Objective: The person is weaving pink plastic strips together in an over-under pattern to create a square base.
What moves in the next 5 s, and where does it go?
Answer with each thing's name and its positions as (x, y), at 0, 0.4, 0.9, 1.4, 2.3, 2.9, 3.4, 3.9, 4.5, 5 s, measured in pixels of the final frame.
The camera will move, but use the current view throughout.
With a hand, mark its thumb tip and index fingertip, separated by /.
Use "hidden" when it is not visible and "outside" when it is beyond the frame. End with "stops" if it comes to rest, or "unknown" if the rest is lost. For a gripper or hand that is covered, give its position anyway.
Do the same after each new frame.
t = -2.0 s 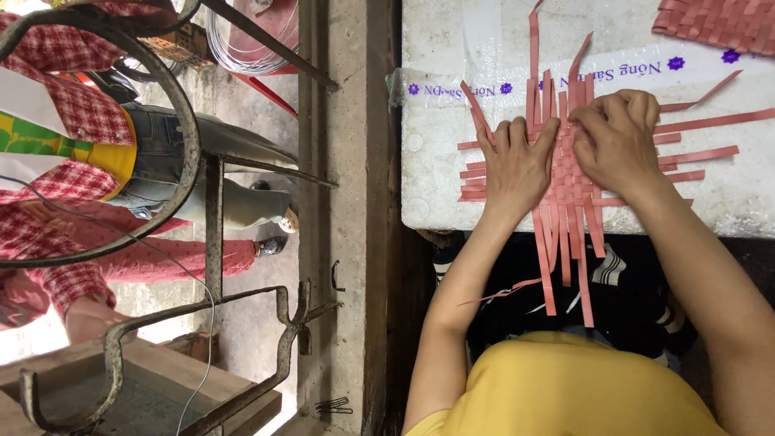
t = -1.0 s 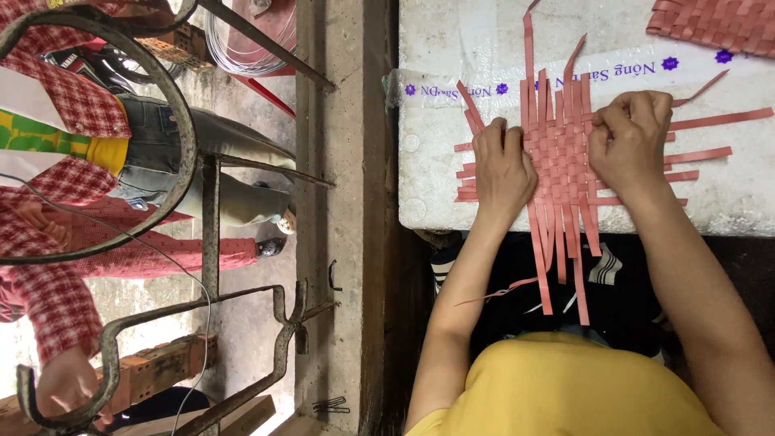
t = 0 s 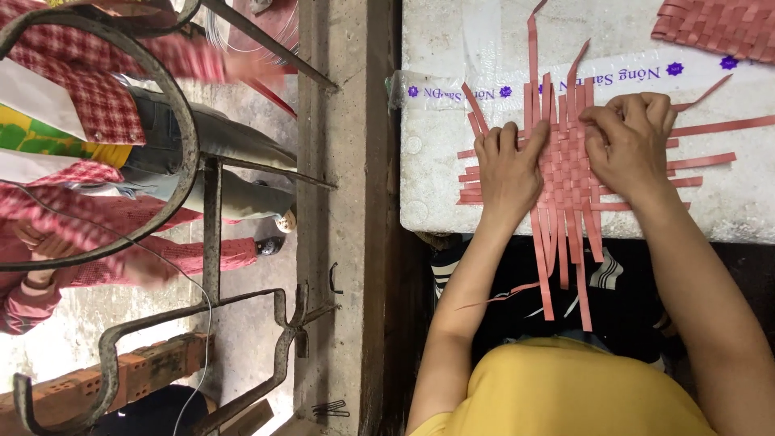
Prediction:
left hand: (524, 153)/(542, 122) (528, 154)/(547, 118) (531, 157)/(551, 121) (533, 155)/(551, 122) (575, 158)/(552, 122) (586, 166)/(556, 123) (592, 203)/(557, 121) (573, 214)/(555, 121) (590, 175)/(556, 121) (570, 164)/(539, 123)
right hand: (590, 126)/(586, 114) (584, 128)/(585, 119) (587, 131)/(570, 121) (588, 131)/(572, 123) (603, 227)/(600, 192) (594, 201)/(613, 197) (593, 199)/(617, 198) (591, 203)/(621, 203) (592, 199)/(617, 201) (589, 192)/(619, 188)

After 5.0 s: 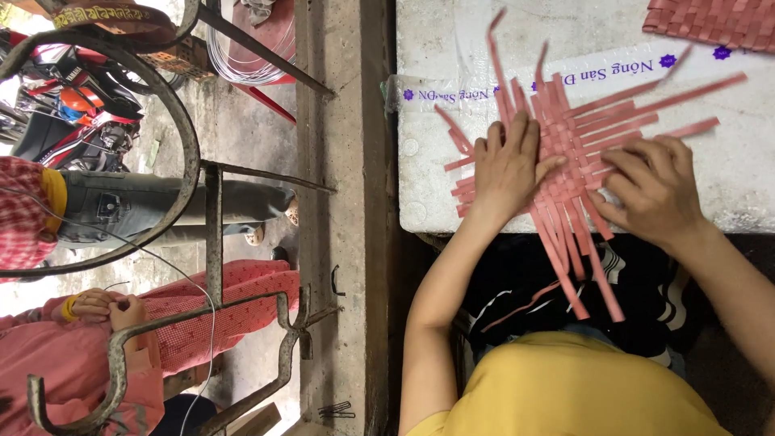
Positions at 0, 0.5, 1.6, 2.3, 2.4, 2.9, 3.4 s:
pink woven base with loose strip ends: (549, 162) (532, 152) (546, 153) (547, 152) (545, 152) (541, 151) (535, 149)
left hand: (563, 161)/(531, 122) (511, 155)/(493, 143) (578, 162)/(584, 123) (582, 153)/(594, 116) (581, 149)/(594, 114) (577, 137)/(587, 106) (578, 125)/(574, 93)
right hand: (584, 188)/(614, 183) (587, 149)/(632, 125) (673, 279)/(668, 258) (576, 198)/(568, 186) (589, 202)/(578, 185) (579, 196)/(588, 180) (588, 173)/(594, 160)

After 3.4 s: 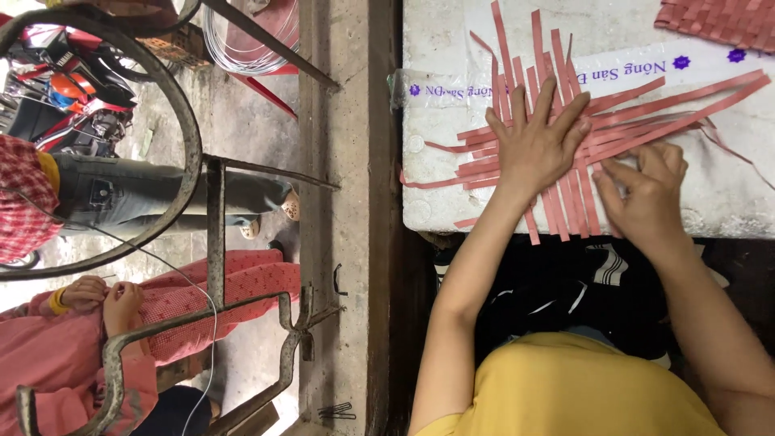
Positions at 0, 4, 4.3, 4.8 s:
single pink plastic strip: hidden hidden (658, 163) (659, 130)
right hand: (597, 173)/(604, 159) (682, 189)/(682, 192) (629, 210)/(623, 201) (610, 203)/(597, 177)

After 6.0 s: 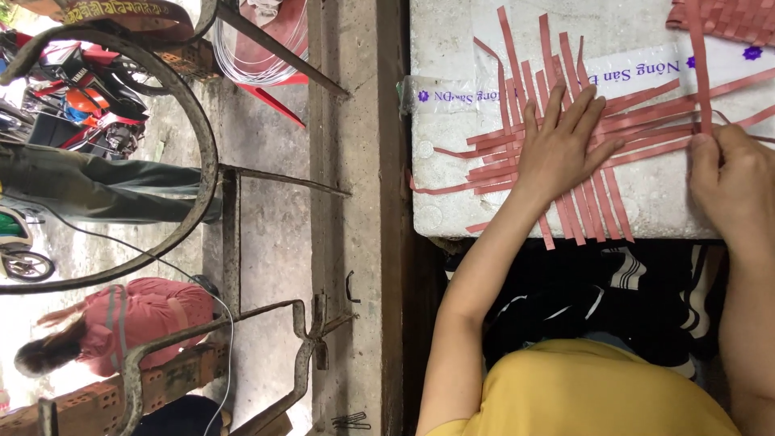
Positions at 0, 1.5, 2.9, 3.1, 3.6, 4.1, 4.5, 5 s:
single pink plastic strip: (702, 79) (726, 84) (605, 212) (649, 202) (614, 144) (615, 136) (616, 136) (623, 133)
left hand: (621, 143)/(603, 97) (615, 144)/(605, 105) (626, 163)/(630, 149) (603, 161)/(628, 145) (591, 134)/(617, 115) (588, 134)/(621, 102) (595, 133)/(616, 106) (599, 139)/(614, 125)
right hand: (704, 136)/(704, 150) (731, 114)/(716, 105) (739, 152)/(716, 142) (661, 172)/(665, 145) (626, 182)/(630, 161) (615, 189)/(621, 166) (613, 176)/(615, 166) (620, 135)/(632, 137)

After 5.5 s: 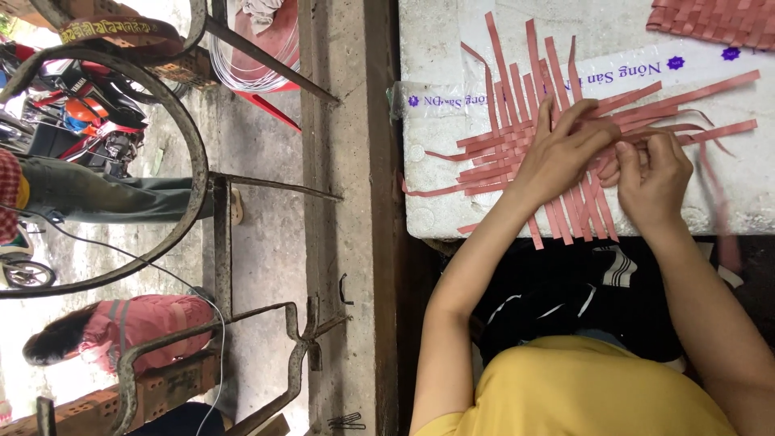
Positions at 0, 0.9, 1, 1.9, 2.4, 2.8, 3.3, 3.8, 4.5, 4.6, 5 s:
single pink plastic strip: (609, 151) (610, 157) (611, 157) (608, 148) (607, 134) (606, 137) (600, 150) (603, 159) (602, 156) (600, 153) (615, 134)
left hand: (593, 153)/(617, 134) (599, 150)/(616, 125) (604, 149)/(616, 123) (605, 147)/(611, 125) (572, 135)/(602, 124) (581, 132)/(610, 101) (578, 129)/(598, 121) (590, 146)/(613, 115) (606, 117)/(609, 111) (602, 114)/(607, 110) (585, 126)/(605, 123)
right hand: (627, 141)/(636, 152) (630, 143)/(634, 142) (629, 146)/(636, 145) (623, 152)/(630, 146) (619, 142)/(614, 136) (629, 151)/(637, 151) (615, 130)/(617, 128) (619, 134)/(612, 130) (619, 130)/(613, 129) (623, 130)/(617, 127) (628, 119)/(627, 126)

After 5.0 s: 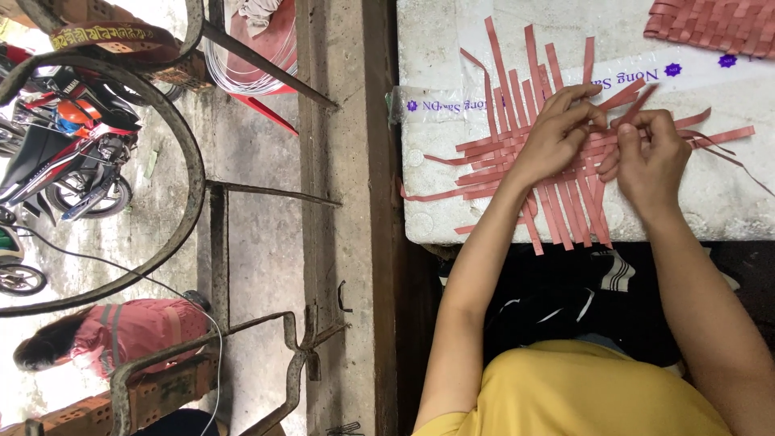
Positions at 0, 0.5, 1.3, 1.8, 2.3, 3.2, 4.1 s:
single pink plastic strip: (614, 139) (602, 138) (598, 142) (600, 147) (606, 157) (593, 145) (603, 153)
left hand: (584, 131)/(603, 128) (584, 108)/(583, 88) (588, 112)/(587, 112) (590, 118)/(595, 121) (593, 112)/(600, 107) (569, 120)/(590, 95) (570, 119)/(593, 98)
right hand: (627, 124)/(626, 131) (605, 142)/(603, 125) (609, 122)/(611, 92) (610, 124)/(605, 105) (620, 111)/(620, 114) (626, 156)/(627, 139) (610, 174)/(609, 166)

